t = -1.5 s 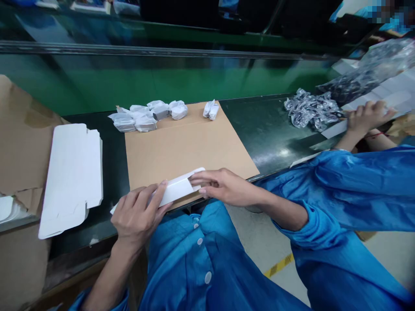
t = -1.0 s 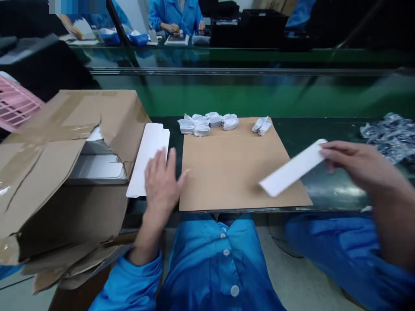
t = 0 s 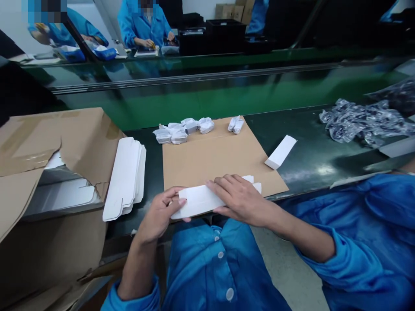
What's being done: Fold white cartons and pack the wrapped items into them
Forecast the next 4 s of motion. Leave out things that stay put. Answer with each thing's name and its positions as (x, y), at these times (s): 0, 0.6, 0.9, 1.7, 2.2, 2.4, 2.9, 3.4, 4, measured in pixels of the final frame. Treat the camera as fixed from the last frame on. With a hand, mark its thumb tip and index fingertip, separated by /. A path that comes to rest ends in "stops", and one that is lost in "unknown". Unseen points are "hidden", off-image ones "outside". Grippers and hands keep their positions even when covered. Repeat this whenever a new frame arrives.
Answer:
white carton: (211, 197) (217, 184) (191, 204) (195, 214) (197, 223) (199, 225) (193, 190) (197, 193) (196, 194)
small wrapped gray item: (239, 125) (239, 125) (239, 125) (239, 125) (239, 125) (239, 125) (245, 125) (233, 138) (241, 145)
small wrapped gray item: (232, 124) (232, 124) (232, 124) (232, 124) (232, 124) (232, 124) (232, 124) (229, 147) (229, 153)
left hand: (189, 196)/(192, 189) (183, 189)/(181, 177) (206, 190)/(185, 171) (210, 202)/(176, 172) (210, 207)/(197, 178) (206, 194)/(192, 177) (176, 173)/(166, 166) (188, 177)/(182, 159) (235, 158)/(234, 152)
right hand: (213, 211)/(205, 183) (223, 188)/(220, 174) (201, 221)/(199, 188) (199, 192)/(197, 187) (205, 213)/(193, 201) (202, 203)/(193, 182) (246, 132)/(243, 123) (230, 154)/(231, 143) (246, 141)/(241, 148)

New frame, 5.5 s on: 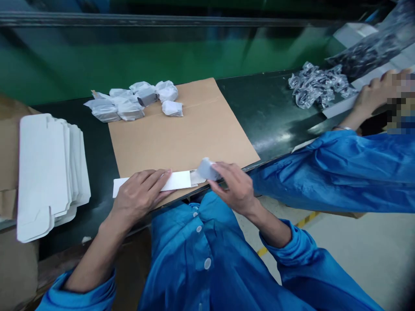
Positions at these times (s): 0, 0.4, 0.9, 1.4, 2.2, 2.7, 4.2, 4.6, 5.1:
white carton: (162, 182) (160, 185) (156, 188) (152, 185) (207, 147) (258, 124) stops
white carton: hidden hidden hidden hidden outside (21, 163) (167, 154) (152, 203) (161, 207)
small wrapped gray item: (207, 170) (196, 175) (194, 174) (193, 167) hidden hidden hidden hidden hidden
left hand: (168, 189)/(173, 173) (171, 190)/(174, 174) (171, 190)/(169, 173) (174, 184)/(197, 173) (149, 182)/(148, 161) (57, 195)/(57, 183) (148, 200)/(105, 161) (173, 181)/(152, 164) (179, 185)/(160, 169)
right hand: (213, 180)/(209, 167) (204, 179)/(193, 168) (199, 172)/(191, 153) (194, 161)/(192, 151) (226, 128)/(222, 116) (145, 173)/(138, 157) (187, 171)/(186, 146) (172, 187)/(159, 172) (161, 177)/(157, 169)

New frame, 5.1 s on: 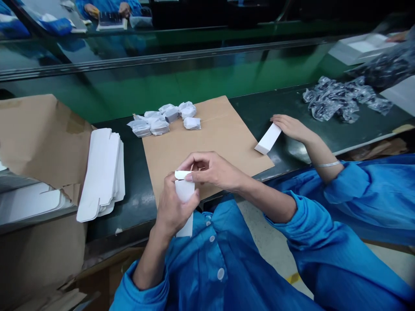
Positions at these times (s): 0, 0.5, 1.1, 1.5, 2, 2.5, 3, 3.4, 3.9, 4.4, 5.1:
white carton: (185, 200) (183, 205) (194, 210) (182, 178) (177, 185) (173, 187) (170, 196) (223, 159) (262, 138) stops
white carton: hidden hidden hidden hidden hidden hidden (95, 171) (95, 171) (87, 161) (189, 192) (202, 185)
small wrapped gray item: (192, 124) (192, 124) (192, 124) (189, 123) (214, 142) (205, 174) hidden hidden hidden hidden hidden
left hand: (196, 189)/(181, 174) (196, 193)/(174, 163) (198, 190)/(182, 168) (163, 168)/(147, 153) (189, 188)/(191, 175) (184, 190)/(182, 173) (189, 196)/(188, 180) (153, 177)/(131, 157) (69, 183)/(67, 172) (165, 199)/(151, 179) (174, 194)/(173, 183)
right hand: (183, 179)/(180, 173) (187, 185)/(180, 182) (190, 202)/(178, 185) (195, 129)/(188, 120) (215, 144)/(216, 132) (211, 181)/(204, 170) (205, 184)/(200, 182) (238, 135)/(241, 138) (162, 179)/(157, 174) (202, 206)/(203, 197) (204, 187)/(194, 167)

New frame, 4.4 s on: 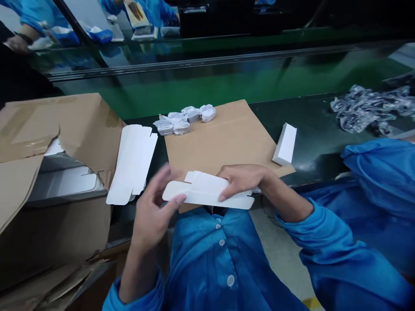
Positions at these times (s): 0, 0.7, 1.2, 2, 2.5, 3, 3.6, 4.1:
white carton: (207, 191) (219, 186) (216, 186) (196, 191) (201, 198) (201, 204) (201, 178) (205, 180)
small wrapped gray item: (206, 110) (206, 110) (206, 110) (206, 110) (206, 110) (206, 110) (206, 112) (225, 118)
small wrapped gray item: (208, 116) (208, 116) (208, 116) (208, 116) (208, 116) (208, 116) (206, 118) (219, 125)
left hand: (186, 194)/(174, 174) (193, 191)/(192, 181) (186, 182)/(188, 180) (210, 184)/(196, 168) (213, 187)/(196, 171) (212, 193)/(196, 162) (183, 156)/(180, 151) (195, 165)/(196, 151)
right hand: (219, 206)/(220, 198) (222, 188)/(214, 168) (225, 186)/(215, 173) (208, 183)/(198, 171) (200, 174)/(200, 168) (206, 187)/(196, 180) (215, 116)/(203, 112) (230, 131)/(229, 127)

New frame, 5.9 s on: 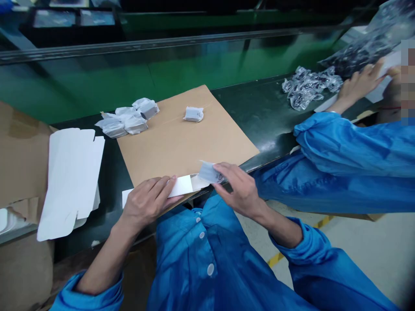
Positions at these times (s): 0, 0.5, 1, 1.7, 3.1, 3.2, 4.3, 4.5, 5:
white carton: (165, 189) (165, 191) (222, 147) (245, 114) (245, 114) hidden hidden hidden hidden
white carton: hidden (67, 179) (67, 179) (174, 193) (159, 190) (165, 191) (169, 212) (171, 213) (168, 166)
small wrapped gray item: (210, 173) (198, 175) hidden hidden hidden hidden hidden hidden hidden
left hand: (176, 194)/(179, 180) (178, 195)/(179, 178) (141, 178)/(117, 154) (133, 202)/(103, 174) (171, 178)/(140, 162) (177, 182)/(154, 162) (178, 192)/(160, 170) (180, 193)/(165, 172) (150, 166)/(121, 143)
right hand: (217, 184)/(209, 167) (205, 180)/(198, 171) (237, 133)/(234, 118) (179, 194)/(177, 194) (168, 217)/(165, 179) (171, 202)/(163, 172) (165, 196)/(154, 185) (168, 196)/(156, 190) (195, 120)/(195, 113)

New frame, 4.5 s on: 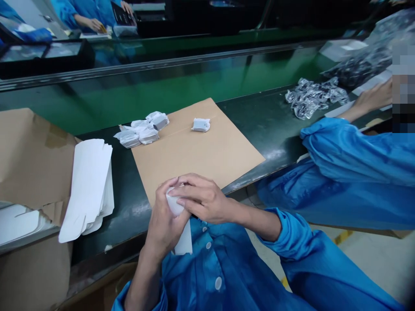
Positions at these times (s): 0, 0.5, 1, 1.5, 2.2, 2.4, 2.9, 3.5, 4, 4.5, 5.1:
white carton: (180, 220) (177, 175) (169, 189) (166, 198) (167, 201) (161, 202) (180, 189) (258, 134) (258, 134) (258, 134) hidden
white carton: hidden hidden hidden hidden hidden (80, 187) (80, 187) (87, 176) (174, 187) (191, 200) (155, 181)
small wrapped gray item: (201, 125) (202, 126) (224, 153) (217, 169) (200, 189) (197, 187) hidden hidden hidden hidden hidden
left hand: (188, 201)/(175, 180) (161, 174)/(136, 153) (175, 189)/(187, 178) (174, 204)/(178, 188) (177, 201)/(179, 183) (180, 199)/(178, 183) (197, 192)/(191, 172) (89, 194)/(93, 183) (138, 214)/(79, 201) (167, 211)/(170, 200) (177, 191)/(130, 174)
right hand: (178, 203)/(167, 197) (202, 131)/(202, 124) (228, 158)/(224, 150) (218, 176)/(215, 162) (208, 197)/(195, 179) (203, 194)/(195, 169) (206, 181)/(198, 158) (171, 180)/(164, 164) (178, 194)/(175, 189) (195, 215)/(180, 187) (178, 202)/(175, 176)

